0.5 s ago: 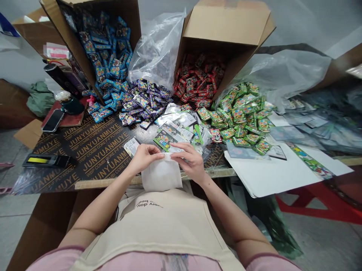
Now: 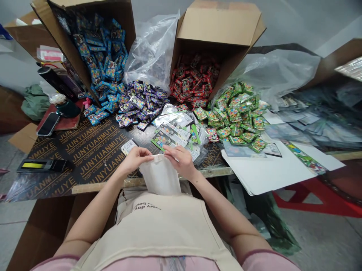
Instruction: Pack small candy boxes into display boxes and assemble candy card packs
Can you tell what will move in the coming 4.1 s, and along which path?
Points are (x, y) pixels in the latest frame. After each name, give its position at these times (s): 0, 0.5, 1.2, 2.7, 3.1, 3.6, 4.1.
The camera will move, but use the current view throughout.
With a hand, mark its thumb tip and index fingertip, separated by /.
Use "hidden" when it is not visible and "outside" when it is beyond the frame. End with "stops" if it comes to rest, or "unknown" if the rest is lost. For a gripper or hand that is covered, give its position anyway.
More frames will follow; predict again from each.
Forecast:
white plastic pouch: (161, 175) (160, 177) (170, 162) (173, 168) stops
filled candy card pack: (130, 148) (130, 148) (130, 148) (149, 156) (151, 158) (151, 160) (133, 130)
green candy box: hidden hidden (228, 137) (172, 152) stops
left hand: (157, 158)/(153, 160) (155, 158)/(151, 161) (163, 145)/(159, 147) (143, 144)/(144, 142) (146, 147)/(148, 144) (152, 145)/(149, 141) (114, 137)/(111, 138)
right hand: (167, 155)/(160, 147) (164, 155)/(159, 143) (222, 134)/(227, 117) (145, 135)/(150, 112) (145, 140)/(149, 119) (145, 140)/(159, 115) (157, 135)/(169, 123)

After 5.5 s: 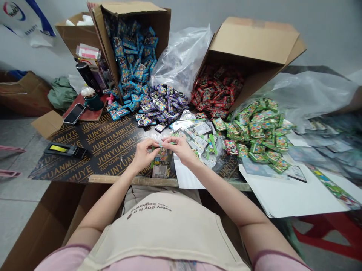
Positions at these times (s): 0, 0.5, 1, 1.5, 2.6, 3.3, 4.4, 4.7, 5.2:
filled candy card pack: (161, 160) (161, 161) (126, 137) (101, 139) stops
clear sleeve with printed card: hidden hidden (185, 142) (182, 140) (157, 156) (156, 164) (159, 150) (161, 153) (157, 149)
left hand: (159, 149)/(160, 148) (164, 148)/(159, 148) (127, 144)/(127, 137) (119, 144)/(117, 138) (153, 151)/(167, 153) (157, 158)/(161, 158) (158, 158)/(156, 156) (157, 157)/(158, 158) (153, 153)/(149, 152)
right hand: (161, 143)/(164, 146) (161, 144)/(164, 142) (186, 137)/(189, 135) (183, 143)/(188, 139) (167, 141)/(171, 132) (163, 149)/(162, 136) (163, 154)/(165, 145) (163, 156)/(163, 147) (160, 167)/(160, 159)

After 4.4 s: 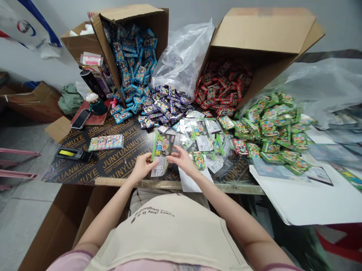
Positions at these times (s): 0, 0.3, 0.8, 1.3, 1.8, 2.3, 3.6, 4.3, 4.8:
clear sleeve with printed card: (162, 153) (164, 156) (160, 151) (164, 161) (165, 161) (162, 163) (141, 163) stops
bunch of blue candy boxes: hidden hidden hidden hidden hidden (122, 116) (121, 119) (135, 130) (148, 132)
left hand: (160, 161)/(159, 160) (159, 160)/(161, 161) (155, 156)/(152, 155) (157, 151)/(160, 148) (160, 151)/(161, 147) (161, 153)/(159, 152) (119, 165)/(114, 157) (112, 133)/(114, 131) unknown
right hand: (166, 157)/(167, 148) (165, 159)/(165, 149) (162, 170)/(163, 162) (171, 142)/(171, 142) (171, 147)/(172, 145) (167, 152)/(168, 152) (110, 119)/(112, 109) (131, 140)/(129, 130) (139, 141)/(137, 130)

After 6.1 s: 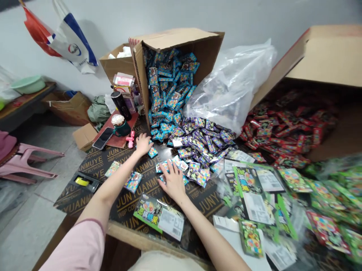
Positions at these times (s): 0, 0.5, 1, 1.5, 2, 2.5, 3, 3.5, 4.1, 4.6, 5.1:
clear sleeve with printed card: (161, 217) (161, 217) (161, 217) (161, 217) (173, 221) (176, 226) (177, 229) (179, 240) (169, 225) (157, 221) (159, 225)
blue candy box: hidden (166, 188) (186, 218) (212, 230) (213, 233) (213, 249) (214, 251) (213, 263) (193, 241) hidden hidden
purple candy box: hidden hidden hidden hidden hidden hidden hidden hidden hidden (194, 195) (204, 239)
left hand: (153, 143)/(152, 139) (159, 171)/(169, 178) (187, 231)/(178, 213) (190, 246)/(189, 226) (183, 241)/(186, 205) (184, 245)/(186, 202) (183, 251)/(190, 208) (187, 265)/(187, 219) (183, 244)/(170, 199) (186, 216)/(182, 203) (189, 230)/(186, 216)
right hand: (159, 179)/(160, 164) (166, 200)/(166, 177) (197, 227)/(197, 199) (209, 245)/(216, 215) (209, 248)/(216, 221) (211, 266)/(212, 234) outside/(208, 228) outside/(205, 237) (200, 261)/(196, 224) (192, 210)/(194, 187) (207, 255)/(206, 223)

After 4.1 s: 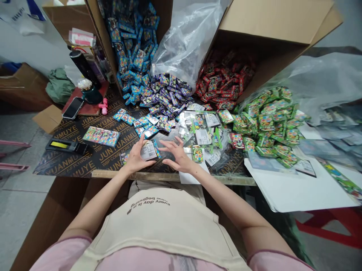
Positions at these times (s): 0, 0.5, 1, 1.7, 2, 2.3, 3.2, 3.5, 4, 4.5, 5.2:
clear sleeve with printed card: (144, 153) (135, 154) (137, 155) (143, 156) (145, 158) (144, 154) (146, 160) (148, 161) (136, 154) (143, 154) (135, 156)
purple candy box: hidden (160, 129) (165, 149) (167, 158) (167, 155) (170, 143) (162, 157) (164, 154) (167, 146) (164, 148) (167, 151)
left hand: (155, 161)/(142, 133) (155, 143)/(153, 140) (157, 150)/(156, 146) (147, 164)/(152, 141) (149, 166)/(153, 142) (148, 162)/(146, 137) (151, 170)/(152, 144) (154, 172)/(156, 146) (143, 161)/(145, 139) (150, 163)/(148, 137) (142, 162)/(147, 140)
right hand: (162, 159)/(159, 140) (160, 140)/(160, 124) (168, 158)/(166, 139) (170, 167)/(164, 145) (170, 164)/(163, 146) (169, 153)/(169, 138) (163, 166)/(156, 146) (161, 164)/(156, 141) (163, 153)/(164, 133) (165, 160)/(166, 136) (166, 160)/(160, 137)

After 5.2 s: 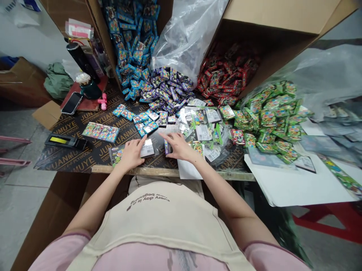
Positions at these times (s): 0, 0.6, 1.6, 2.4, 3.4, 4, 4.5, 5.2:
clear sleeve with printed card: (135, 151) (132, 153) (145, 151) (141, 151) (145, 151) (141, 152) (146, 150) (146, 150)
red candy box: (238, 136) (238, 136) (238, 136) (241, 135) (213, 134) (171, 144) (167, 150) hidden
left hand: (142, 158)/(147, 135) (139, 160)/(142, 138) (147, 159)/(152, 138) (150, 156)/(155, 140) (168, 149)/(167, 143) (164, 147)/(162, 146) (152, 158)/(153, 134) (155, 155)/(153, 136)
right hand: (166, 156)/(160, 133) (162, 154)/(157, 134) (164, 159)/(156, 138) (234, 135)/(247, 128) (224, 136)/(218, 130) (170, 153)/(170, 134) (166, 159)/(165, 139) (222, 128)/(231, 120)

